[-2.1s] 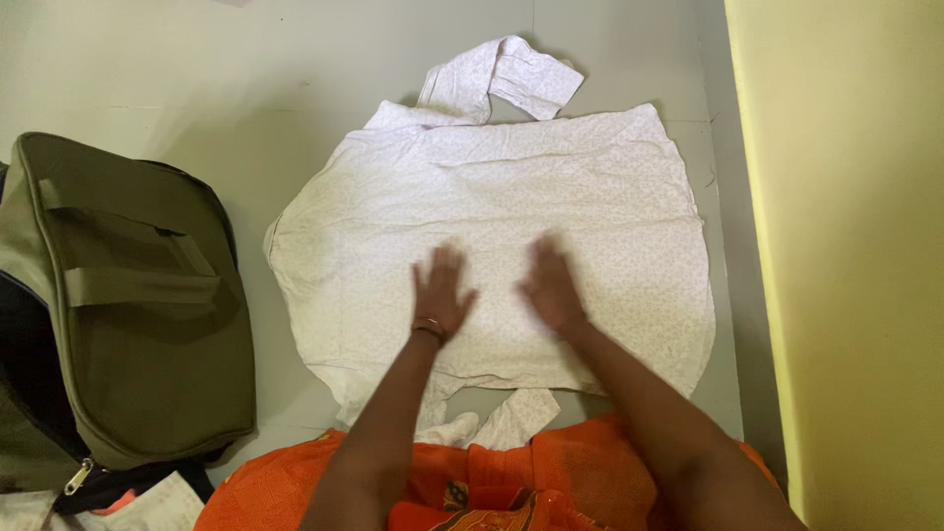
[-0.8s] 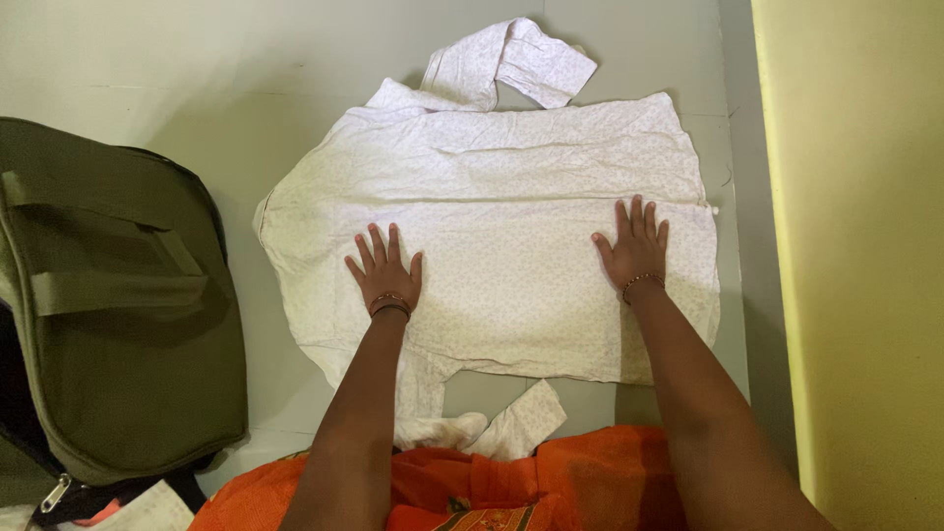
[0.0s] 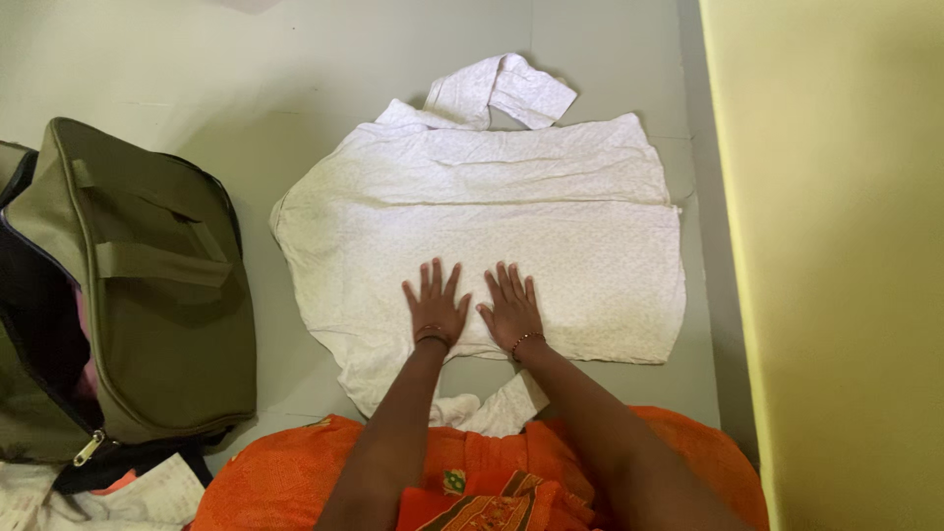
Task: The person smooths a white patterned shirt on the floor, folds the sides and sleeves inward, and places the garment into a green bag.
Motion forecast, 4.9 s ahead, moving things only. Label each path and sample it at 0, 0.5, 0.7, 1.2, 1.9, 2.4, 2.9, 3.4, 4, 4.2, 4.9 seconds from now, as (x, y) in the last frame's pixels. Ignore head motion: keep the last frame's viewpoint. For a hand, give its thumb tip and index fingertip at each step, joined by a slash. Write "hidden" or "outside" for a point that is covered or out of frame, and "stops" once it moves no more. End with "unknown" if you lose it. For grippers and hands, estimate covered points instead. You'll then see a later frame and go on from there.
white patterned long-sleeved shirt: (484, 236) (484, 236) (484, 236) (484, 236) (484, 236) (482, 264) (482, 279) (486, 294) (488, 282) (487, 266) (486, 240)
left hand: (469, 293)/(456, 263) (375, 284)/(353, 262) (355, 280)/(334, 260) (492, 315)/(482, 283) (391, 312)/(379, 283) (391, 431)/(410, 386) (389, 422)/(391, 409) (381, 408)/(380, 391) (365, 301)/(377, 293) (359, 248)/(366, 231) (319, 312)/(308, 300)
right hand: (481, 303)/(492, 269) (603, 282)/(626, 254) (627, 280)/(654, 254) (507, 321)/(512, 284) (618, 312)/(635, 280) (632, 374)/(633, 364) (639, 370)/(637, 361) (645, 376)/(642, 377) (653, 321)/(653, 316) (649, 288)/(649, 285) (656, 330)/(678, 296)

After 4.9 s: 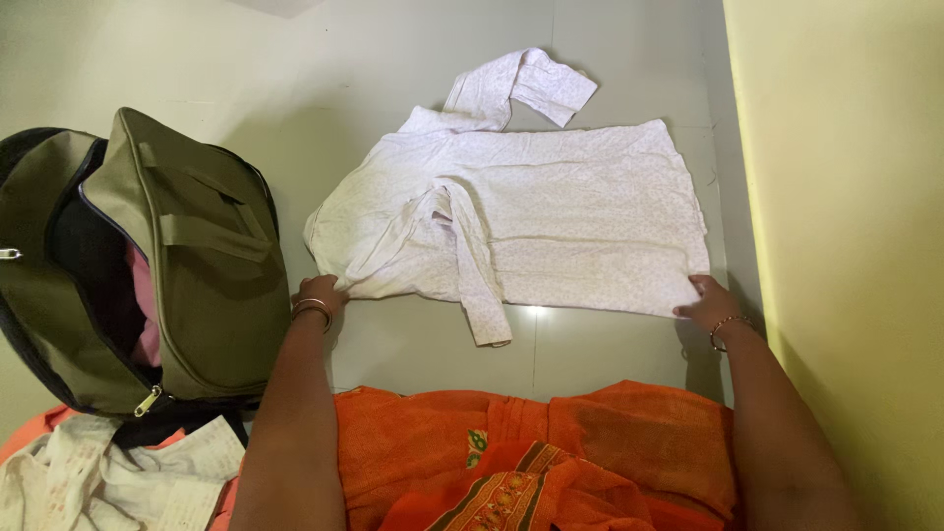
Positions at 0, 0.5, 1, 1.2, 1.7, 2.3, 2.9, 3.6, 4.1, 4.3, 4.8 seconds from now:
white patterned long-sleeved shirt: (503, 220) (502, 241) (506, 239) (508, 240) (507, 238) (503, 234) (505, 231) stops
left hand: (349, 297)/(338, 287) (336, 325)/(327, 320) (350, 326)/(338, 329) (360, 326)/(342, 328) (364, 303)/(348, 296) (441, 269)/(447, 261) (466, 264)/(478, 255) (465, 256)/(478, 239) (362, 289)/(352, 273) (346, 322)/(334, 305) (330, 320)/(316, 314)
right hand: (672, 309)/(694, 276) (669, 324)/(673, 288) (509, 337)/(501, 335) (546, 229)/(541, 226) (638, 288)/(640, 270) (675, 279)/(690, 260) (681, 281)/(694, 280) (698, 280)/(709, 273) (684, 315)/(708, 285) (693, 329)/(717, 276) (697, 336)/(696, 324)

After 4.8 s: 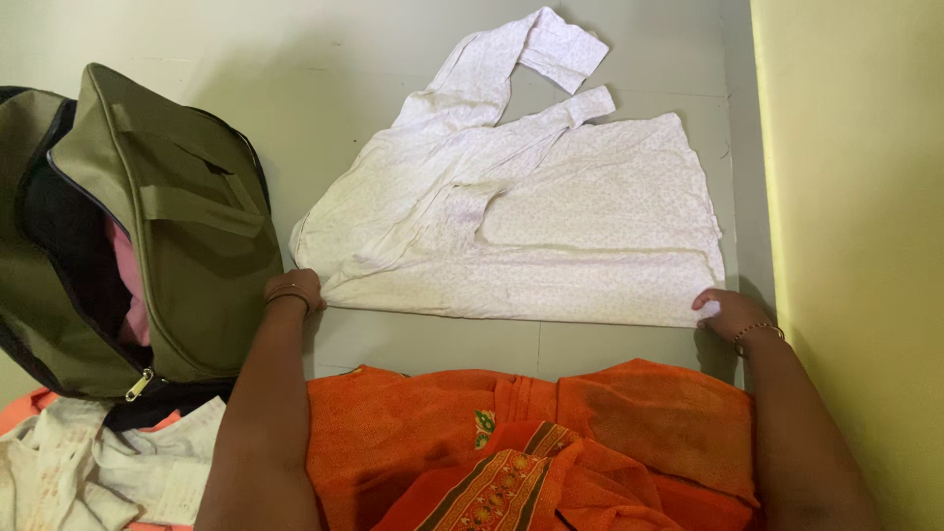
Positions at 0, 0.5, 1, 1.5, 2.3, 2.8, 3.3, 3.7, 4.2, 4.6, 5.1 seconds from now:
left hand: (324, 309)/(310, 302) (427, 287)/(424, 284) (452, 311)/(449, 309) (407, 263)/(402, 268) (471, 255)/(467, 241) (468, 262)/(468, 245) (480, 271)/(479, 240) (484, 291)/(475, 256) (410, 275)/(386, 251) (379, 253)/(338, 242) (528, 296)/(524, 262)
right hand: (698, 326)/(698, 313) (592, 294)/(589, 277) (591, 309)/(593, 313) (671, 272)/(672, 274) (548, 282)/(539, 264) (572, 313)/(566, 273) (635, 307)/(638, 266) stops

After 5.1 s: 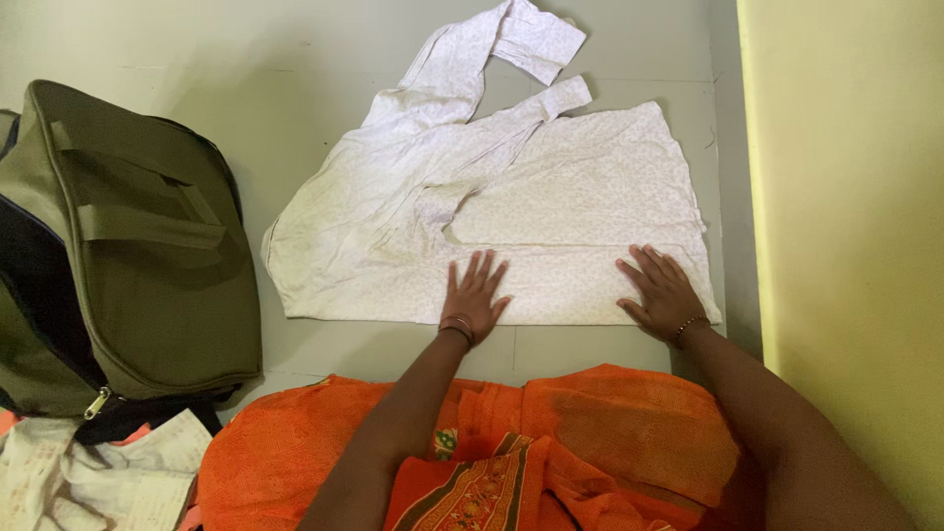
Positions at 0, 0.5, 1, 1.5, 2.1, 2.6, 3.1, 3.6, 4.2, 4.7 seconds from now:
left hand: (510, 297)/(506, 261) (432, 268)/(411, 240) (420, 268)/(396, 243) (419, 268)/(397, 243) (412, 270)/(380, 249) (338, 276)/(292, 291) (412, 272)/(365, 280) (318, 277)/(282, 308) (494, 300)/(483, 262) (493, 301)/(482, 262)
right hand: (618, 301)/(621, 261) (620, 299)/(622, 260) (558, 294)/(555, 257) (531, 304)/(530, 262) (630, 300)/(648, 256) (635, 298)/(651, 256) (636, 300)/(650, 258) (636, 300)/(649, 258) (638, 301)/(651, 260) (588, 304)/(595, 261)

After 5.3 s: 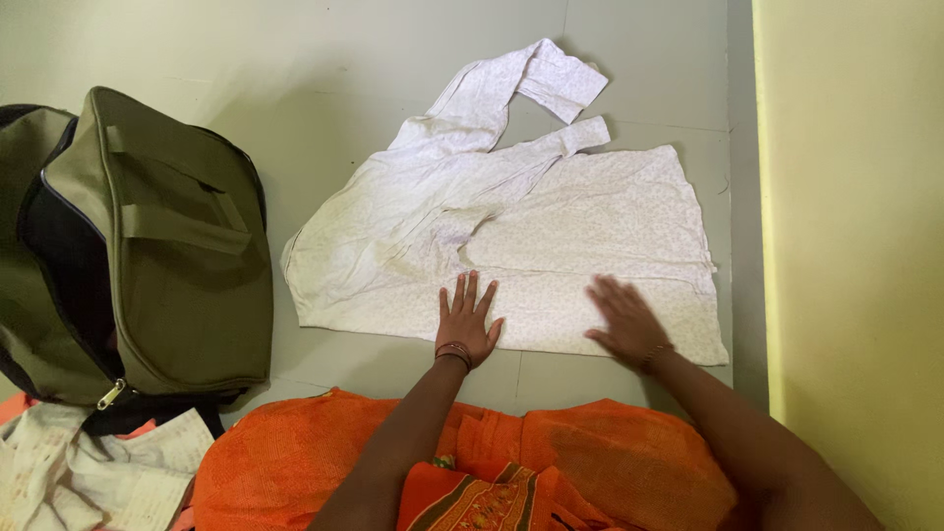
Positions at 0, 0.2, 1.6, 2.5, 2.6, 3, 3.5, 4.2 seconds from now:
left hand: (500, 319)/(493, 281) (500, 319)/(493, 282) (413, 291)/(391, 265) (507, 310)/(500, 273) stops
right hand: (585, 329)/(592, 287) (641, 323)/(661, 283) (531, 336)/(533, 290) (538, 333)/(536, 289) (554, 333)/(551, 291) (646, 325)/(659, 286) (561, 332)/(564, 289) (601, 326)/(611, 284)

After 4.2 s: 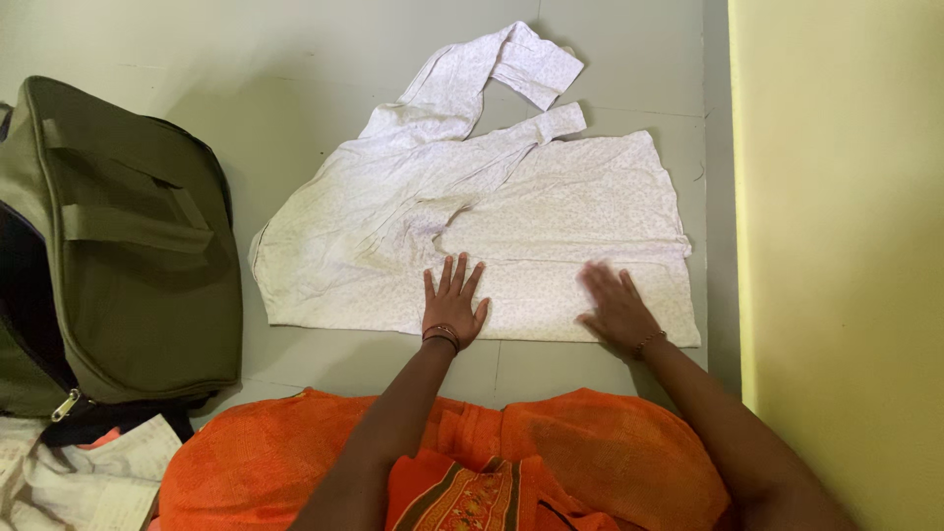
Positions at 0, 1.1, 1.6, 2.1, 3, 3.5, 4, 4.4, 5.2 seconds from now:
left hand: (486, 298)/(479, 262) (351, 323)/(345, 298) (368, 337)/(351, 286) (373, 339)/(351, 284) (371, 340)/(346, 282) (367, 341)/(345, 310) (366, 338)/(345, 288) (337, 315)/(330, 297) (310, 314)/(319, 313)
right hand: (584, 312)/(594, 270) (554, 243)/(555, 232) (461, 185)/(447, 181) (582, 167)/(576, 165) (558, 158)/(569, 158) (620, 285)/(630, 262) (645, 287)/(684, 294) (652, 286)/(692, 268) (665, 304)/(670, 299)

